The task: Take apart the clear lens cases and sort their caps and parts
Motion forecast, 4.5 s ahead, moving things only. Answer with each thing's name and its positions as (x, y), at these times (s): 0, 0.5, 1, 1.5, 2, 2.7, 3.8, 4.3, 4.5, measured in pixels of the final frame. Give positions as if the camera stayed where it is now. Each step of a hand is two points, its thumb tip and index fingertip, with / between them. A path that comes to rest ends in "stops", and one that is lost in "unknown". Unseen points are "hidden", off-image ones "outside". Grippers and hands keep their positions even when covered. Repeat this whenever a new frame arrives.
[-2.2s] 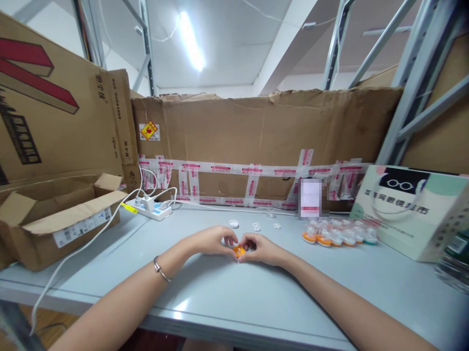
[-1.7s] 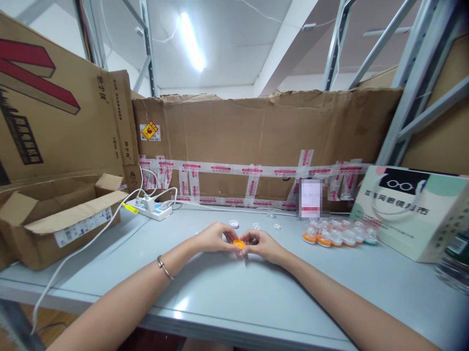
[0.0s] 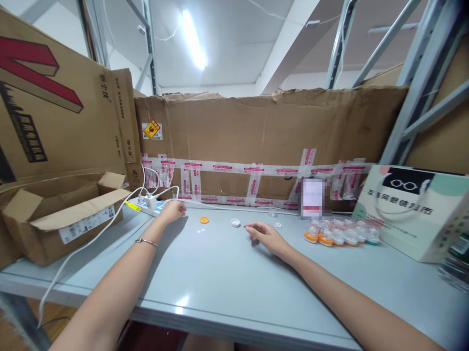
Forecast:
orange lens case ring: (311, 238) (311, 238) (311, 237) (247, 243) (242, 241) (242, 244) (245, 249) stops
clear lens case cup: hidden hidden (313, 226) (249, 234) (244, 235) (247, 239) (248, 236) (284, 209) (281, 212)
left hand: (184, 213)/(186, 212) (191, 206)/(190, 208) (195, 207)/(195, 210) (229, 225)/(228, 225) (251, 251)/(243, 241) (247, 253)/(247, 243) (249, 255)/(245, 231) stops
right hand: (247, 228)/(245, 230) (296, 204)/(296, 207) (309, 231)/(312, 229) (245, 240)/(246, 237) (242, 241)/(246, 237) (244, 245)/(246, 241) (244, 243)/(243, 225) (282, 210)/(286, 203) (280, 215)/(282, 207)

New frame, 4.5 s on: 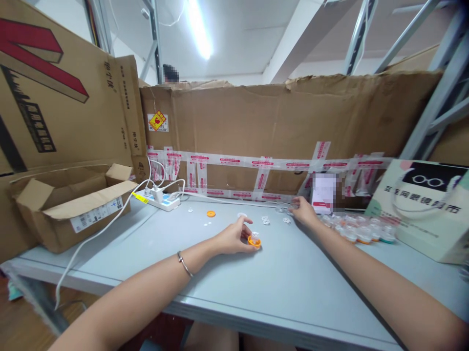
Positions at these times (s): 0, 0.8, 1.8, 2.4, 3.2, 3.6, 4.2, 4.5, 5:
white lens holder stem: (255, 235) (256, 235) (256, 241) (257, 241) (254, 221) (250, 211) (260, 224) stops
left hand: (257, 252)/(254, 226) (258, 252)/(255, 225) (260, 251)/(257, 244) (257, 245)/(259, 247) (259, 224)/(258, 225) (260, 218)/(257, 218) (263, 229)/(263, 228) (261, 227)/(264, 224) (256, 227)/(259, 225)
right hand: (289, 209)/(291, 201) (264, 223)/(262, 218) (254, 259)/(257, 249) (254, 257)/(261, 253) (255, 256)/(254, 254) (256, 254)/(247, 230) (263, 223)/(260, 222) (264, 225)/(261, 222) (261, 223)/(255, 223)

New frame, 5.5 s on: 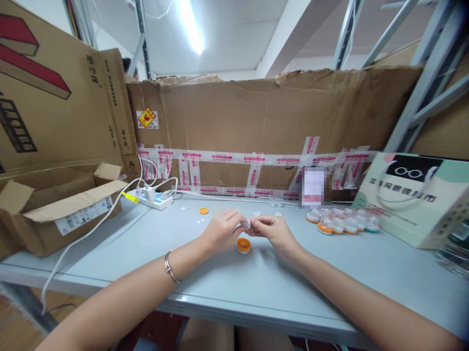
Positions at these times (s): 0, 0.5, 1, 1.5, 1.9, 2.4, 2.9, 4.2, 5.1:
white lens holder stem: (246, 223) (245, 221) (238, 211) (237, 212) (241, 208) (250, 184) (247, 194) (247, 211) (239, 206)
small white lens basket: hidden (249, 222) (262, 210) (260, 218) stops
left hand: (245, 225)/(246, 225) (247, 224)/(247, 220) (240, 217)/(240, 212) (239, 217)/(240, 212) (241, 212)/(246, 205) (249, 191)/(252, 185) (248, 202)/(253, 195) (244, 217)/(247, 214) (241, 212)/(242, 206)
right hand: (248, 222)/(247, 225) (247, 222)/(248, 227) (262, 208)/(263, 210) (260, 217)/(263, 217) (256, 208)/(257, 210) (252, 189)/(250, 188) (250, 198)/(250, 198) (247, 211)/(246, 212) (260, 212)/(258, 214)

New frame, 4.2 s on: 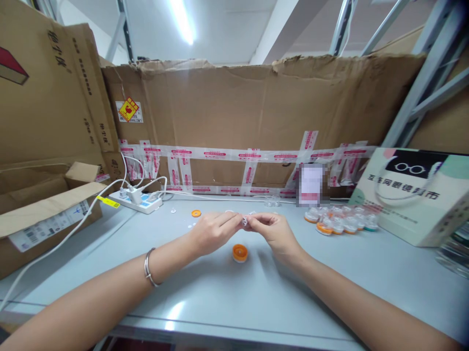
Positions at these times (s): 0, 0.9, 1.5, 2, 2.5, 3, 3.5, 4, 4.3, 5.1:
orange lens case ring: (240, 253) (240, 253) (240, 253) (240, 253) (240, 253) (238, 254) (242, 254) (245, 224) (241, 210) (234, 217)
white lens holder stem: (244, 221) (234, 215) (238, 219) (274, 204) (283, 220) stops
left hand: (241, 228)/(243, 222) (237, 220)/(237, 213) (238, 225)/(239, 218) (240, 230)/(242, 221) (234, 233)/(240, 233) (239, 274)/(239, 254) (244, 274)/(237, 254) (241, 272)/(243, 257) stops
right hand: (243, 221)/(242, 221) (258, 216)/(255, 219) (247, 214)/(245, 217) (272, 206)/(275, 205) (281, 217)/(287, 218) (246, 270)/(241, 250) (242, 270)/(243, 255) (244, 229)/(243, 223) (241, 217)/(239, 211) (240, 206)/(238, 206)

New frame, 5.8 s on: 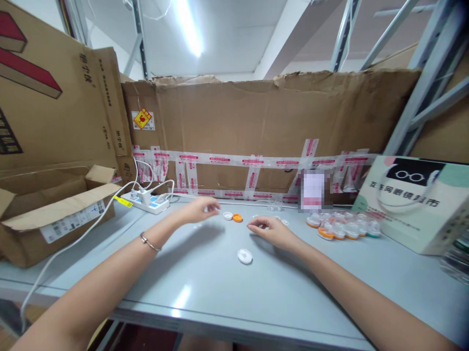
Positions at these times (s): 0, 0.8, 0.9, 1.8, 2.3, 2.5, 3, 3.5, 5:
left hand: (217, 214)/(218, 212) (235, 240)/(238, 241) (240, 250)/(241, 250) (238, 253)/(240, 254) (195, 219)/(196, 221) (193, 223)/(193, 227) (195, 223)/(202, 227) (198, 229)/(204, 234) (244, 252)/(244, 250)
right hand: (249, 225)/(247, 229) (247, 268)/(240, 250) (246, 266)/(240, 250) (242, 265)/(241, 250) stops

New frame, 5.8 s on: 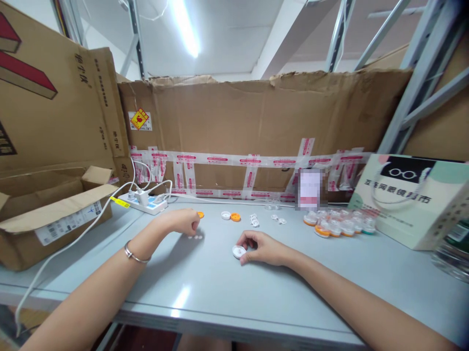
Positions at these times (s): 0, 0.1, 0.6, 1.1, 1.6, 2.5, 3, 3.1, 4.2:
left hand: (192, 233)/(190, 234) (195, 230)/(192, 233) (239, 252)/(238, 250) (241, 251)/(234, 249) (241, 250)/(234, 250) (166, 222)/(166, 225) (182, 222)/(179, 221) (191, 220)/(187, 220) (184, 210)/(187, 213)
right hand: (240, 264)/(239, 250) (240, 265)/(239, 250) (239, 263)/(241, 251) (240, 262)/(241, 250) (240, 262)/(241, 250) (240, 262)/(238, 249) (240, 262)/(238, 249) (240, 262)/(238, 248) (244, 229)/(241, 224)

